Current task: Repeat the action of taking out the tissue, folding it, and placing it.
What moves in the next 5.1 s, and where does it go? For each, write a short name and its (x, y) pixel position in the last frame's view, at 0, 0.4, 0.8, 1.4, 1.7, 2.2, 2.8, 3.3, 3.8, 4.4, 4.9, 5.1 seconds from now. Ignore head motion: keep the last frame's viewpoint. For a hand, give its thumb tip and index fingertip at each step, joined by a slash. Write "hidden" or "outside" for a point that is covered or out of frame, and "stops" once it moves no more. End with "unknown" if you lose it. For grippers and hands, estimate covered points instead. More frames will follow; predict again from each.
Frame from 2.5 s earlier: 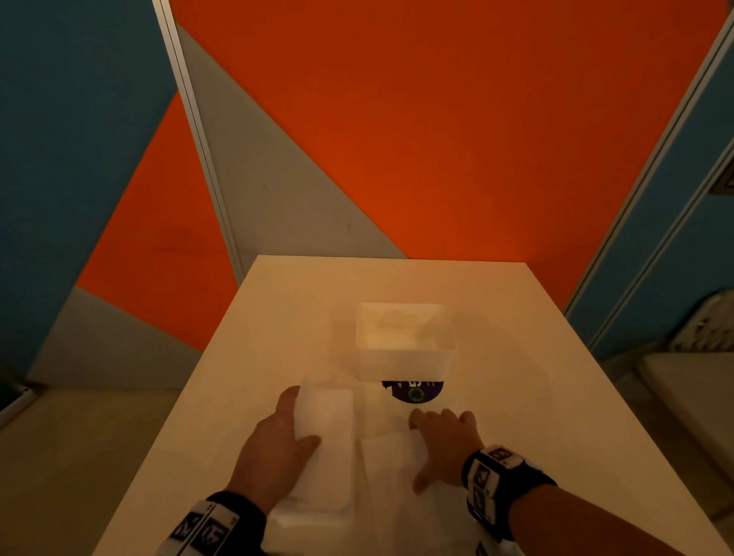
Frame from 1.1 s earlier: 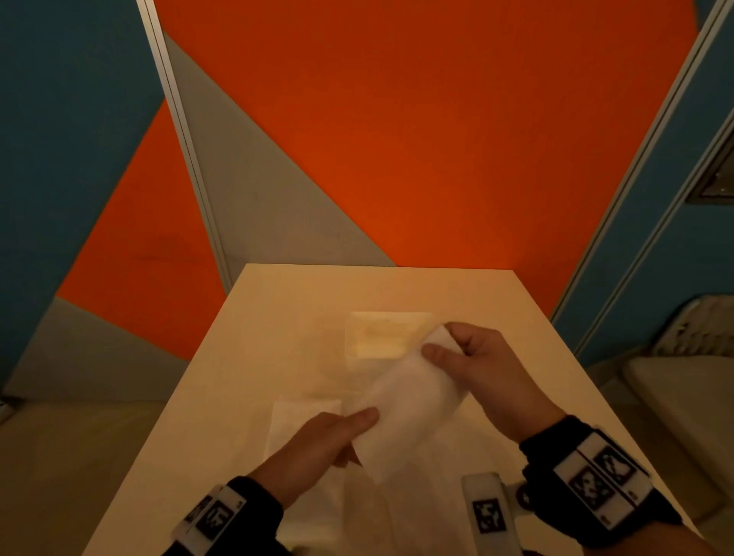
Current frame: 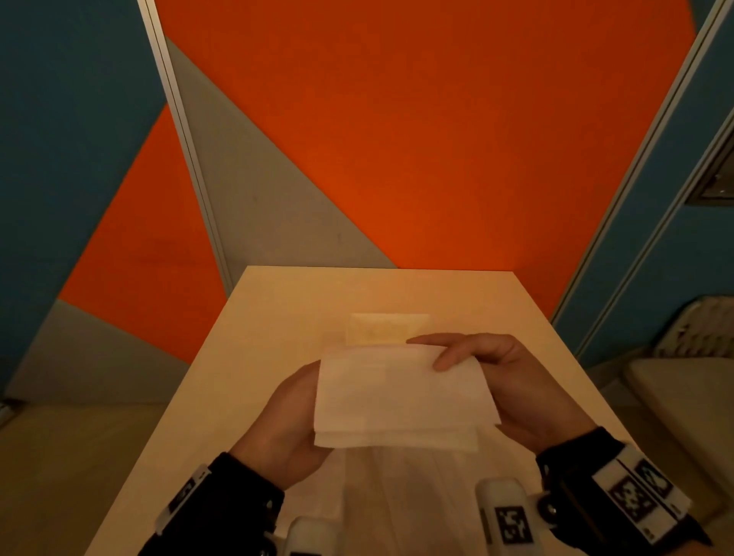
white tissue: (401, 395) (408, 415) (396, 391) (374, 420) (311, 466) (308, 460) (307, 446) (286, 419) stops
white tissue: hidden hidden hidden (434, 502) (434, 502) (433, 487) (430, 483) (461, 439) (410, 363) (408, 387) (380, 398) (350, 409)
left hand: (354, 365)/(377, 363) (373, 378)/(389, 359) (358, 365)/(372, 341) (367, 379)/(372, 376) (309, 427)/(310, 436) (304, 425)/(302, 425) (346, 466)/(318, 459) (355, 424)/(327, 391) (352, 371)/(382, 377) (387, 355)/(412, 362) (376, 391)/(384, 357) (340, 395)/(312, 356)
right hand: (446, 373)/(439, 374) (450, 412)/(431, 389) (435, 374)/(425, 359) (407, 343)/(404, 346) (440, 444)/(459, 424) (434, 481)/(472, 441) (441, 479)/(473, 453) (466, 397)/(464, 395) (438, 324)/(421, 312) (416, 361)/(395, 357) (399, 385)/(396, 389) (372, 399)/(371, 411)

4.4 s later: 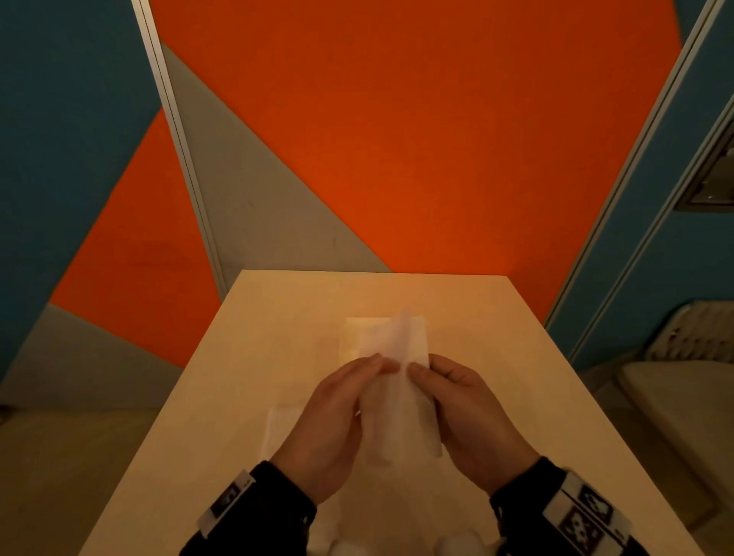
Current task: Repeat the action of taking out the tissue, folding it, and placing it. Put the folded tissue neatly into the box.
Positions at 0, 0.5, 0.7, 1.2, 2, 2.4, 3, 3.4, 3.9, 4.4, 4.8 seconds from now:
translucent white plastic box: (365, 332) (365, 332) (365, 332) (365, 332) (365, 332) (365, 332) (365, 332) (365, 332) (402, 341) (417, 363) (423, 370)
white tissue: (397, 392) (370, 403) (342, 414) (293, 466) hidden hidden hidden hidden hidden hidden hidden
stack of folded white tissues: (325, 516) (325, 516) (325, 516) (325, 516) (299, 479) (367, 479) (410, 482) (408, 468) stops
left hand: (381, 360)/(405, 367) (369, 396)/(378, 362) (334, 399)/(306, 361) (283, 433)/(271, 451) (295, 457)/(304, 462) (353, 463)/(355, 458) (395, 475)/(393, 465) (346, 363)/(336, 335) (346, 363)/(348, 353) (354, 383)/(354, 387) (354, 389)/(356, 391)
right hand: (410, 365)/(389, 361) (392, 390)/(390, 393) (366, 404)/(365, 416) (318, 460)/(333, 458) (299, 456)/(318, 461) (368, 469)/(370, 474) (407, 474)/(412, 477) (433, 364)/(443, 350) (432, 366)/(431, 365) (446, 385)/(446, 389) (446, 392)/(447, 395)

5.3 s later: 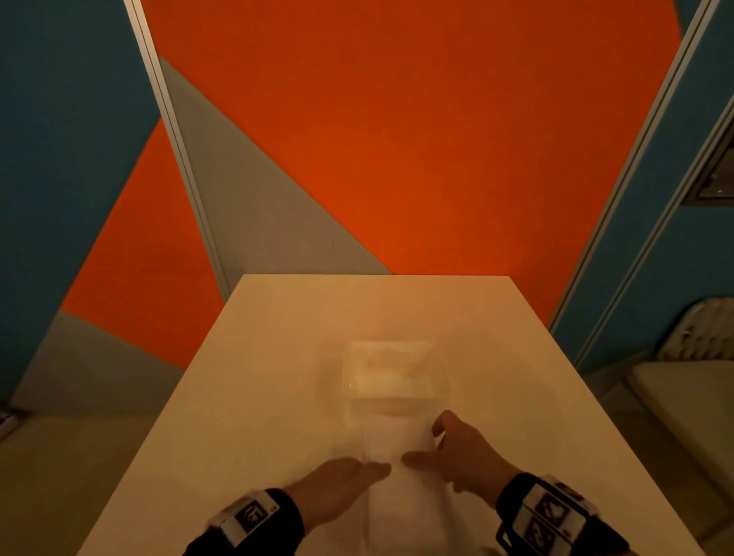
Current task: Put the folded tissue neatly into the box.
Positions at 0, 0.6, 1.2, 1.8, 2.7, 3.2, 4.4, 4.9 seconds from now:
stack of folded white tissues: (405, 485) outside stops
bundle of folded white tissues: hidden (413, 492) (414, 487) (410, 487) (417, 425) (391, 431) (394, 364) (393, 363)
left hand: (394, 455)/(386, 471) (409, 482)/(395, 475) (404, 470)/(377, 492) (416, 461)/(384, 479) (415, 458)/(412, 422) (371, 431)/(371, 406) (385, 387)/(370, 393) (389, 391)/(369, 398)
right hand: (400, 453)/(430, 437) (403, 463)/(429, 451) (402, 463)/(434, 452) (398, 462)/(431, 453) (427, 392)/(422, 369) (423, 439)/(405, 418) (395, 385)/(413, 374) (395, 384)/(415, 366)

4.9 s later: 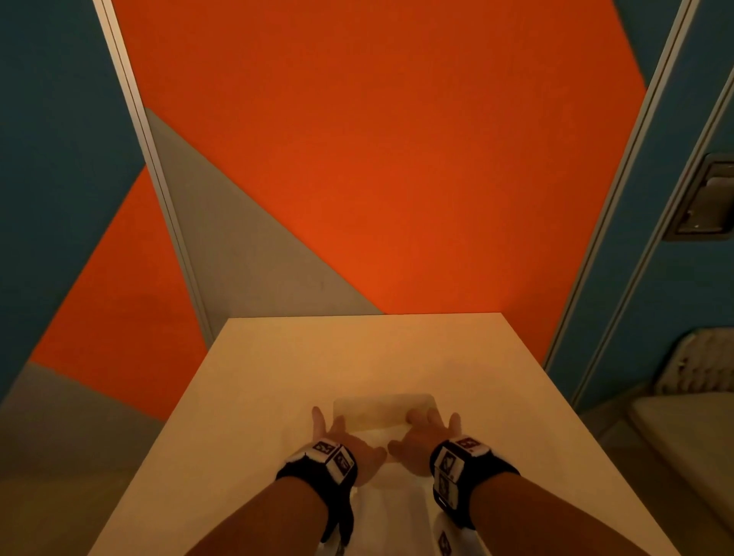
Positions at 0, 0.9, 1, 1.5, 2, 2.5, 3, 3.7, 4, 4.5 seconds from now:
stack of folded white tissues: (392, 522) outside outside outside stops
bundle of folded white tissues: (384, 440) (372, 529) (372, 529) (372, 529) (372, 529) (372, 529) (372, 529) (372, 529) hidden hidden
bundle of folded white tissues: hidden hidden hidden outside outside (403, 533) (402, 530) (399, 534) (392, 485) (388, 414)
left hand: (383, 452)/(361, 458) outside/(356, 524) outside/(379, 531) outside/(384, 541) (392, 547)/outside (381, 502)/(393, 495) outside/(376, 511) (369, 530)/(345, 459) (364, 486)/(367, 475) (361, 415)/(373, 411)
right hand: (388, 442)/(409, 419) (393, 542)/(427, 515) (395, 550)/(430, 525) (399, 553)/(432, 532) (397, 554)/(431, 533) (409, 469)/(400, 462) (433, 476)/(441, 466) (418, 493)/(437, 459) (434, 489)/(432, 476) (424, 409)/(415, 403)

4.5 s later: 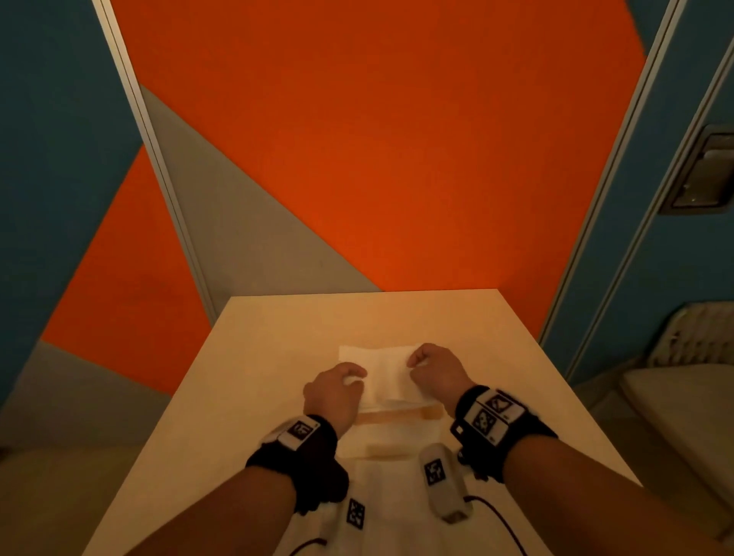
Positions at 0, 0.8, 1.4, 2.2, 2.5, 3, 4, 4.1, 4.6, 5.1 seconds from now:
stack of folded white tissues: (396, 510) (396, 510) (396, 510) (381, 509) (389, 522) (395, 528) (387, 463) (387, 463) (380, 410) (393, 362)
bundle of folded white tissues: (384, 377) (385, 402) (387, 402) (382, 403) (382, 403) (382, 403) (382, 403) (382, 403) hidden hidden
left hand: (358, 379)/(370, 375) (368, 410)/(355, 413) (367, 403)/(352, 399) outside outside/(363, 533) outside/(371, 525) (369, 457)/(364, 422) (365, 461)/(368, 429) (348, 398)/(320, 357) (357, 357)/(365, 340)
right hand: (418, 373)/(409, 367) (402, 396)/(412, 374) (403, 404)/(407, 391) (385, 528)/(384, 449) (383, 522)/(393, 461) (392, 511)/(392, 485) (410, 430)/(405, 411) (405, 430)/(405, 410) (428, 393)/(444, 358) (429, 358)/(418, 352)

